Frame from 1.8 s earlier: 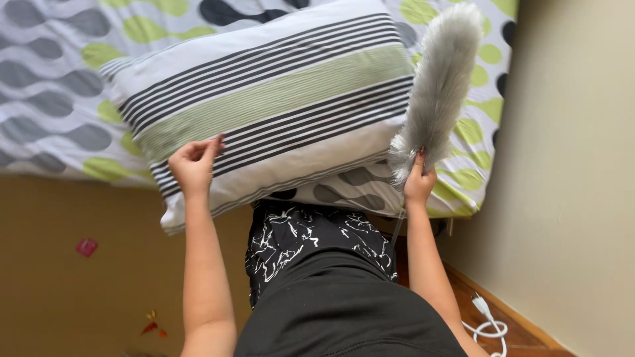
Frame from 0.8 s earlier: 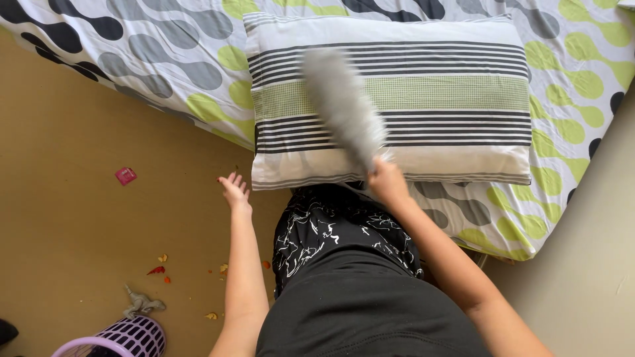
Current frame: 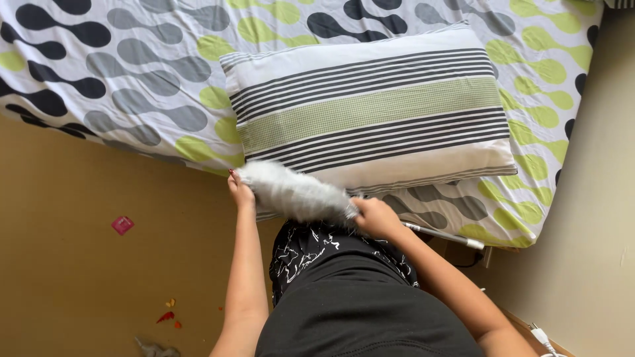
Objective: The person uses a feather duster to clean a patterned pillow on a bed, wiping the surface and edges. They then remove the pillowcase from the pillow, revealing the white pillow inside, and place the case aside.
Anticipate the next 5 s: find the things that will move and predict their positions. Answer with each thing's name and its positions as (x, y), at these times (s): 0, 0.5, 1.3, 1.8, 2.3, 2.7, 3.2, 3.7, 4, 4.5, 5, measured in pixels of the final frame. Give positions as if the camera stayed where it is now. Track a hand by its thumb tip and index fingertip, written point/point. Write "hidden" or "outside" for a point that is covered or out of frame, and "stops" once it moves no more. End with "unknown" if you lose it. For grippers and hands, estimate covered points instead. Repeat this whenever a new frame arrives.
grey feather duster: (300, 194) (301, 201) (461, 148) (439, 151) (421, 161) (429, 130) (528, 97) (438, 65) (516, 29) (507, 27) (533, 59)
pillow with striped pillowcase: (369, 115) (368, 111) (364, 115) (356, 113) (351, 115) stops
left hand: (233, 171)/(239, 171) (248, 158)/(241, 161) (246, 155)/(244, 166) (244, 155)/(243, 167) (244, 155)/(243, 168) (285, 135)/(257, 125) (343, 131)/(330, 108) stops
right hand: (354, 216)/(350, 212) (357, 220)/(354, 219) (448, 194)/(447, 195) (443, 198)/(448, 194) (439, 209)/(445, 197) (433, 187)/(437, 180) (503, 141)/(503, 145) (476, 114)/(472, 96) (514, 96)/(520, 83) (516, 95)/(522, 65) (535, 116)/(547, 93)

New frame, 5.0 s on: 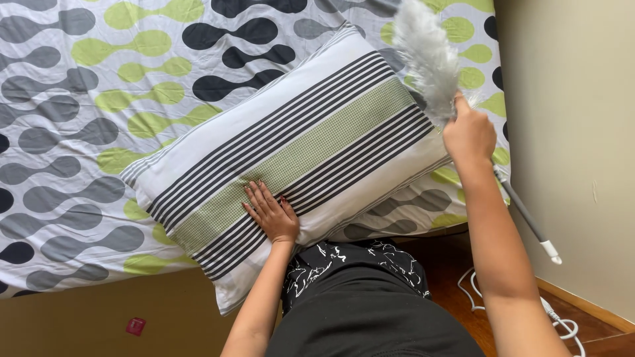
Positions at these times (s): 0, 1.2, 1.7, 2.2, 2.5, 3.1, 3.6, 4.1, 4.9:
grey feather duster: (432, 67) (378, 122) (347, 151) (450, 151) (381, 158) (353, 178) (409, 151) (415, 154) (363, 203)
right hand: (457, 120)/(459, 94) (405, 187)/(408, 166) (391, 201)/(390, 184) (444, 194)/(447, 195) (410, 215)/(414, 198) (402, 220)/(403, 204) (415, 213)/(419, 207) (413, 209)/(417, 205) (410, 233)/(411, 219)

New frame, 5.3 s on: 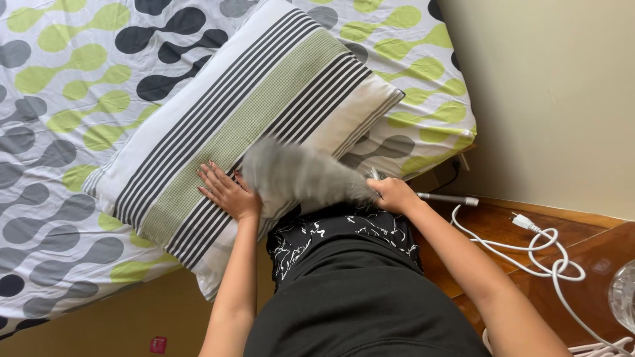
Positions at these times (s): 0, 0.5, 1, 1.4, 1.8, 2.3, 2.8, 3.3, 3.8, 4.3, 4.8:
grey feather duster: (310, 177) (392, 77) (384, 79) (356, 93) (313, 134) (311, 166) (309, 160) (353, 97) (247, 120) (231, 129) (203, 89)
left hand: (237, 174)/(210, 164) (239, 174)/(213, 162) (243, 175)/(215, 163) (243, 174)/(216, 162) (244, 175)/(218, 164) (259, 175)/(220, 164) (251, 175)/(224, 163) (254, 177)/(228, 166) (260, 202)/(262, 188) (277, 161)/(283, 153) (210, 153)/(208, 150)
right hand: (373, 195)/(369, 186) (402, 138)/(408, 133) (399, 135)/(402, 130) (391, 139)/(393, 132) (374, 155)/(369, 138) (376, 170)/(370, 160) (374, 178)/(368, 164) (374, 154)/(376, 153) (294, 177)/(297, 167) (302, 212)/(297, 165) (315, 192)/(309, 181)

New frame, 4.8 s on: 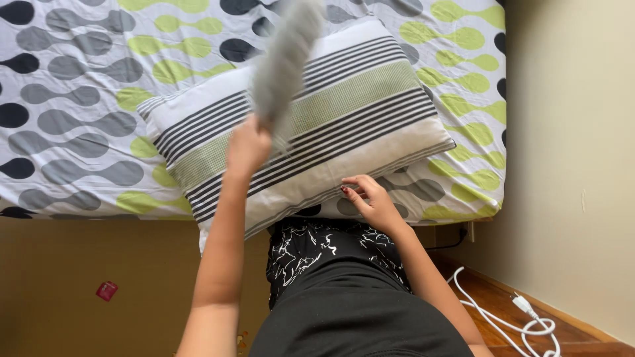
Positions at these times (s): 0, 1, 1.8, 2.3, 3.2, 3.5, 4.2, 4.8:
grey feather duster: (281, 67) (153, 159) (154, 167) (185, 185) (237, 151) (217, 168) (137, 173) (140, 123)
left hand: (264, 125)/(261, 123) (168, 180)/(173, 193) (189, 207)/(196, 217) (213, 235)/(206, 230) (237, 214)/(234, 207) (197, 200)/(207, 219) (175, 194)/(174, 200) (165, 159)/(161, 160)
right hand: (347, 192)/(343, 181) (346, 195)/(342, 187) (310, 197)/(306, 191) (306, 197)/(302, 191) (309, 172)/(313, 144) (315, 177)/(316, 147) (317, 180)/(320, 150) (320, 181)/(324, 152)

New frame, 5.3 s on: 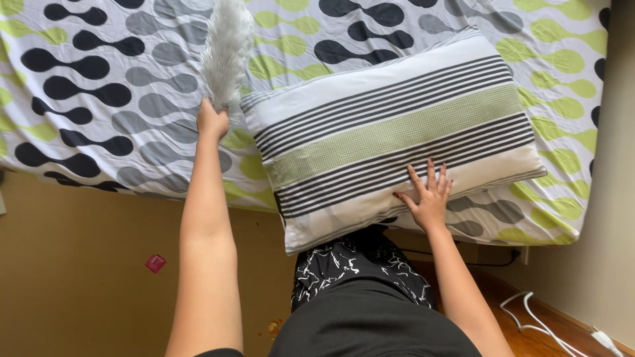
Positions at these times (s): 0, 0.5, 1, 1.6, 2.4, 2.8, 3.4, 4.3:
grey feather duster: (224, 58) (236, 98) stops
pillow with striped pillowcase: (393, 139) (393, 139) (406, 148) (426, 154) (421, 159) (444, 163) (459, 169) (465, 189)
left hand: (228, 107)/(212, 99) (271, 143)/(256, 147) (323, 177)/(320, 190) (334, 179)/(348, 169) (296, 131)/(288, 132) (362, 152)/(347, 157) (407, 177)/(369, 179) (410, 199)/(387, 155)
right hand: (395, 197)/(407, 169) (399, 198)/(413, 172) (356, 224)/(360, 205) (397, 206)/(390, 202) (381, 201)/(394, 173) (381, 172)/(386, 103) (444, 161)/(473, 85) (398, 200)/(399, 161)

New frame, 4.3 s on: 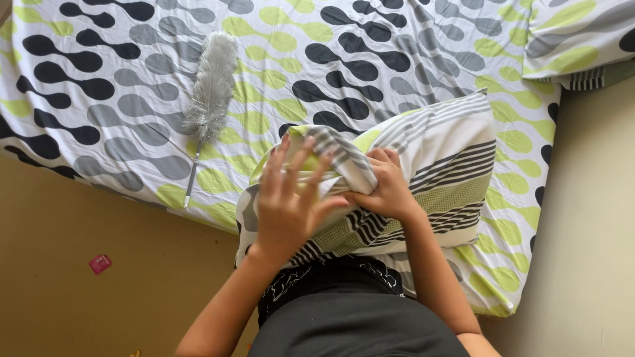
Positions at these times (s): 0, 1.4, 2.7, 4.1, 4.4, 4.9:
pillow with striped pillowcase: (382, 186) (407, 190) (404, 184) (402, 182) (393, 178) (400, 177)
left hand: (339, 192)/(321, 149) (313, 155)/(324, 173) (336, 141)/(338, 155) (327, 148)/(334, 148) (312, 141)/(312, 135) (328, 174)/(309, 144)
right hand: (339, 203)/(345, 170) (316, 194)/(331, 169) (363, 201)/(369, 190) (343, 190)/(350, 192) (402, 182)/(408, 191) (440, 155)/(444, 165)

